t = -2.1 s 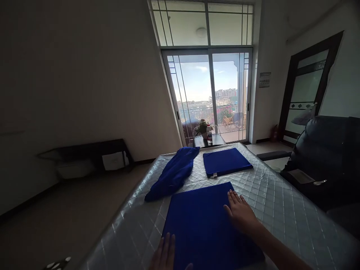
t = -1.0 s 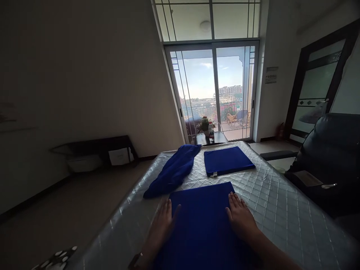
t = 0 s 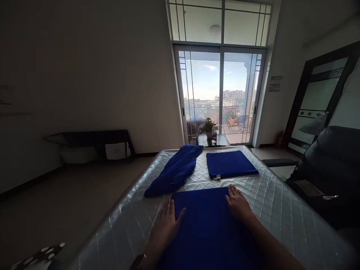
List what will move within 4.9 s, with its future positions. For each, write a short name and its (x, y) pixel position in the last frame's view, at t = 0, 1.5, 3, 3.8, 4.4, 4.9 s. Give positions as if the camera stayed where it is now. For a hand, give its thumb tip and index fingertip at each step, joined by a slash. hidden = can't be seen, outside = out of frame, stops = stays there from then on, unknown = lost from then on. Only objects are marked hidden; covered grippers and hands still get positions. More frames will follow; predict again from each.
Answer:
left hand: (184, 210)/(172, 201) (188, 200)/(178, 193) (240, 205)/(237, 194) (187, 214)/(183, 200) stops
right hand: (226, 196)/(229, 186) (228, 196)/(229, 186) (230, 207)/(231, 193) (229, 204)/(231, 193) (229, 205)/(231, 194) (230, 219)/(233, 205)

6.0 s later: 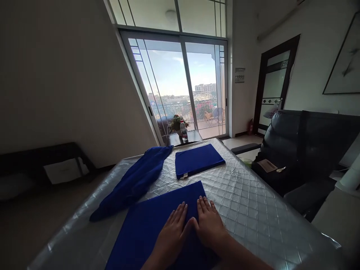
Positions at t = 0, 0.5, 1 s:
left hand: (190, 221)/(189, 206) (154, 232)/(148, 217) (152, 234)/(146, 219)

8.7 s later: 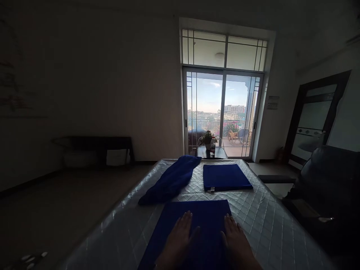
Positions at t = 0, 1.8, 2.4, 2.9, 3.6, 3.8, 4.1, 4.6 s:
left hand: (198, 229)/(193, 215) (176, 224)/(171, 213) (217, 212)/(212, 203) (177, 211)/(169, 203) (177, 211)/(169, 203) (176, 211)/(169, 203) (177, 211)/(169, 203) (180, 210)/(171, 202)
right hand: (222, 232)/(225, 218) (220, 209)/(221, 200) (220, 210)/(221, 200) (220, 209)/(221, 200) (219, 209)/(220, 200) (220, 210)/(220, 201) (219, 218)/(222, 206) (220, 217)/(222, 206)

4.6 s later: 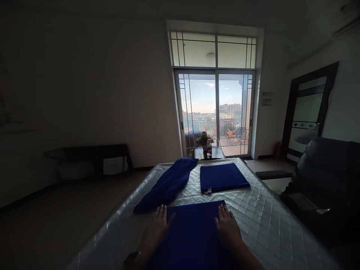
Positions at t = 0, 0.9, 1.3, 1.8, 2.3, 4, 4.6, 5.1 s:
left hand: (176, 214)/(167, 207) (186, 228)/(180, 216) (178, 224)/(169, 214) (177, 224)/(168, 214) (174, 225)/(166, 215) (167, 235)/(167, 223) (171, 236)/(167, 222) (175, 241)/(173, 225)
right hand: (216, 218)/(218, 207) (217, 218)/(219, 207) (216, 218)/(219, 206) (215, 219)/(218, 207) (214, 226)/(216, 212) (218, 231)/(219, 217) (216, 229)/(219, 216) (218, 252)/(221, 233)

